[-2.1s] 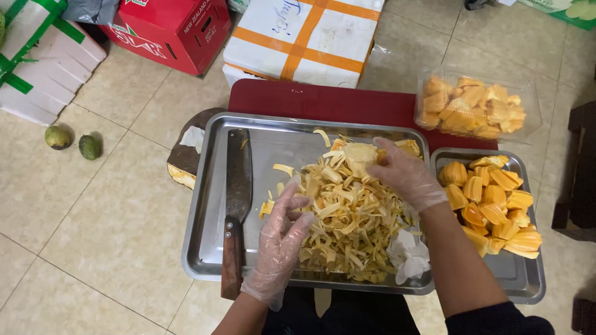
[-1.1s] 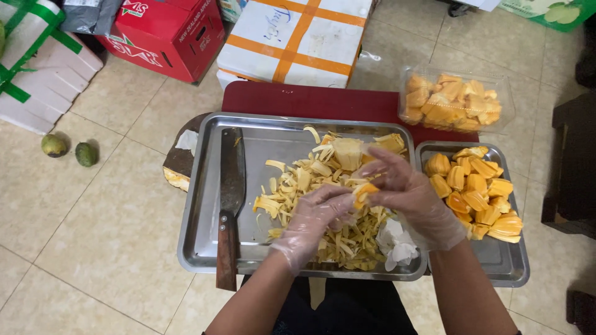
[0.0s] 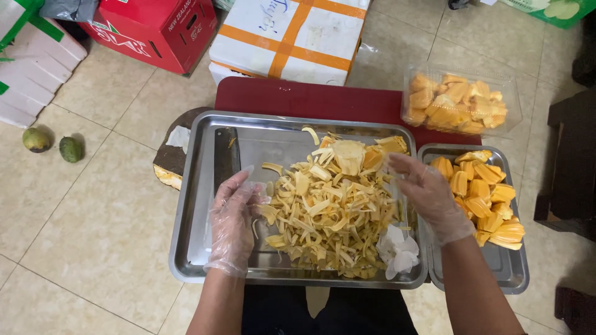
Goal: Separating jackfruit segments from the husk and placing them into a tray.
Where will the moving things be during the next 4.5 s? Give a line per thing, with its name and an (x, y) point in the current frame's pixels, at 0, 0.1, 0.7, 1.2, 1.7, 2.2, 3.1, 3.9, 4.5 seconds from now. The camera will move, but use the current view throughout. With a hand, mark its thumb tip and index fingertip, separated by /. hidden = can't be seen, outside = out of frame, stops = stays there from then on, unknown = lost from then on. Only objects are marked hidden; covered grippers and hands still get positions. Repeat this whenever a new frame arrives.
jackfruit segment: (392, 145) (392, 145) (392, 145) (403, 136) (342, 180) (330, 191) (321, 191) (324, 191) (313, 189)
left hand: (250, 187)/(245, 174) (253, 187)/(248, 173) (256, 188)/(252, 177) (276, 187)/(269, 175) (339, 188)/(328, 170) (343, 208)/(332, 177) (313, 201)/(313, 170) (329, 206)/(326, 177) (307, 203)/(306, 173)
right hand: (395, 186)/(391, 155) (385, 175)/(383, 147) (403, 134)/(406, 126) (406, 145)/(405, 124) (350, 203)/(356, 152) (347, 196)/(347, 183) (360, 188)/(350, 179) (340, 195)/(344, 191) (371, 182)/(369, 180)

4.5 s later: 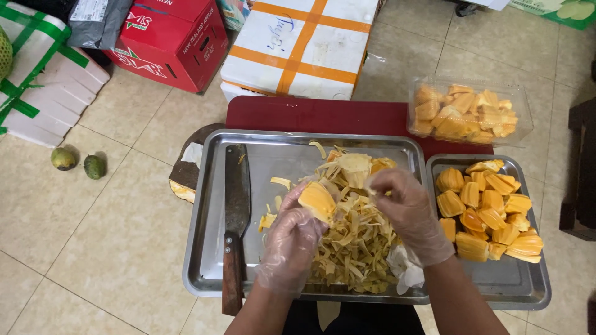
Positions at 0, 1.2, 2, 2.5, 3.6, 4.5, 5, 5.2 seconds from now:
jackfruit segment: (318, 201) (329, 199) (336, 208) (338, 208) (325, 200) (327, 200) (332, 205) (333, 215)
left hand: (311, 215)/(311, 186) (338, 219)/(329, 187) (339, 222)/(339, 193) (335, 227)/(340, 195) (326, 214)/(314, 188) (328, 214)/(318, 183) (336, 218)/(326, 189) (334, 224)/(332, 197)
right hand: (376, 193)/(373, 192) (342, 208)/(347, 208) (350, 217)/(350, 209) (361, 206)/(360, 212) (385, 203)/(382, 205) (349, 206)/(354, 201) (359, 206)/(353, 210) (373, 197)/(371, 202)

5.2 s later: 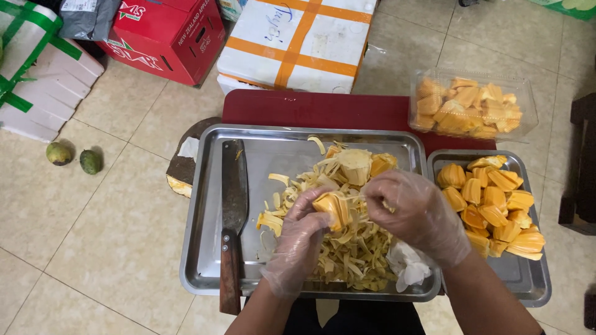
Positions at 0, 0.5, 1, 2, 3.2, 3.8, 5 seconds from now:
jackfruit segment: (332, 209) (336, 214) (328, 201) (332, 196) (336, 195) (325, 202) (317, 207)
left hand: (332, 219)/(330, 191) (345, 231)/(336, 185) (343, 216)/(331, 184) (348, 211)/(331, 178) (346, 211)/(332, 183) (327, 198)/(318, 177) (309, 187)/(322, 184)
right hand: (372, 191)/(370, 197) (381, 168)/(383, 178) (345, 202)/(353, 196) (369, 184)/(369, 180) (369, 192)/(366, 189) (379, 176)/(380, 180) (356, 207)/(362, 210)

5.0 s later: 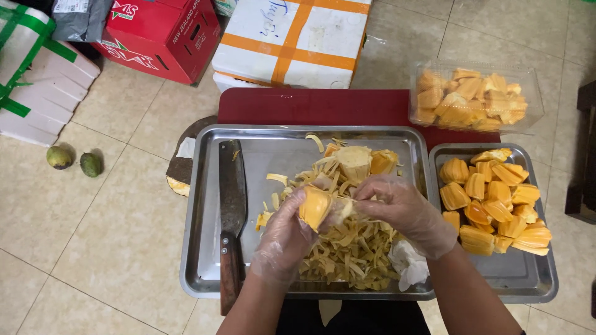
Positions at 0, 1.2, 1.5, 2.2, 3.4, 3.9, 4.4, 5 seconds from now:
jackfruit segment: (316, 207) (328, 197) (333, 201) (336, 206) (323, 194) (333, 209) (336, 218) (333, 197)
left hand: (307, 187)/(320, 183) (316, 193)/(318, 177) (320, 198)/(323, 182) (340, 210)/(337, 187) (342, 204)/(314, 185) (341, 206)/(332, 188) (332, 218)/(342, 200) (343, 218)/(307, 166)
right hand: (354, 206)/(361, 209) (342, 204)/(345, 199) (347, 204)/(350, 202) (356, 206)/(353, 203) (340, 200)/(343, 203) (346, 211)/(349, 213) (373, 180)/(373, 185) (351, 196)/(356, 194)

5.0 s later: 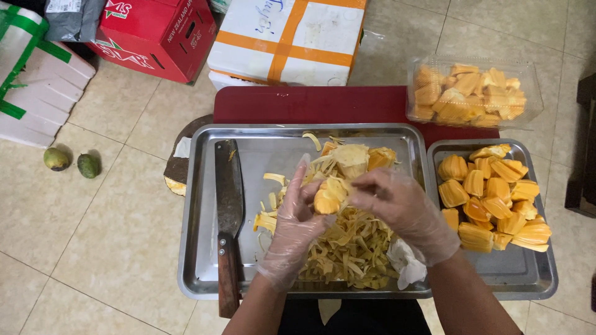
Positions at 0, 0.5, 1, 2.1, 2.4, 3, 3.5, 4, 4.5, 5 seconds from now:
jackfruit segment: (331, 196) (332, 204) (349, 200) (329, 199) (329, 199) (331, 201) (315, 193) (280, 181) (306, 185) (321, 196)
left hand: (341, 218)/(304, 165) (341, 220)/(309, 164) (327, 210)/(342, 178) (330, 218)/(326, 174) (332, 215)/(325, 175) (332, 221)/(327, 177) (311, 209)/(308, 174) (274, 193)/(280, 172) (301, 201)/(301, 177) (318, 209)/(314, 172)
right hand: (349, 195)/(354, 192) (353, 200)/(357, 199) (361, 200)/(355, 197) (343, 204)/(346, 204) (341, 208)/(344, 201) (347, 207)/(349, 207) (361, 203)/(362, 200) (373, 197)/(380, 196) (354, 197)/(353, 195) (341, 204)/(346, 202)

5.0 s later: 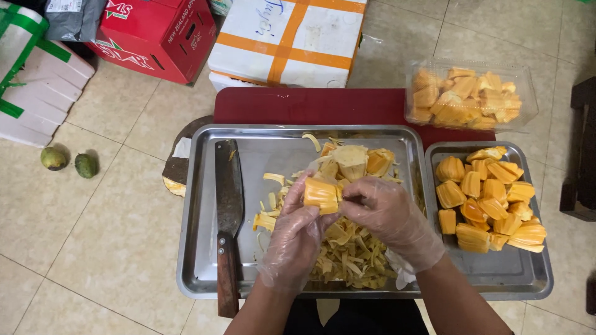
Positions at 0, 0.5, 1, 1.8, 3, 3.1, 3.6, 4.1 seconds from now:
jackfruit segment: (321, 195) (326, 204) (312, 196) (293, 185) (488, 203) (479, 207) (478, 210) (476, 214)
left hand: (318, 208)/(314, 172) (320, 214)/(326, 180) (314, 210)/(315, 174) (280, 190)/(297, 163) (341, 206)/(301, 160) (331, 206)/(295, 162) (290, 200)/(262, 167) (284, 203)/(259, 168)
right hand: (341, 204)/(346, 201) (346, 215)/(348, 215) (367, 218)/(363, 217) (367, 185)/(365, 180) (470, 212)/(500, 180) (461, 221)/(489, 186) (432, 183)/(433, 164) (332, 172)/(354, 149)

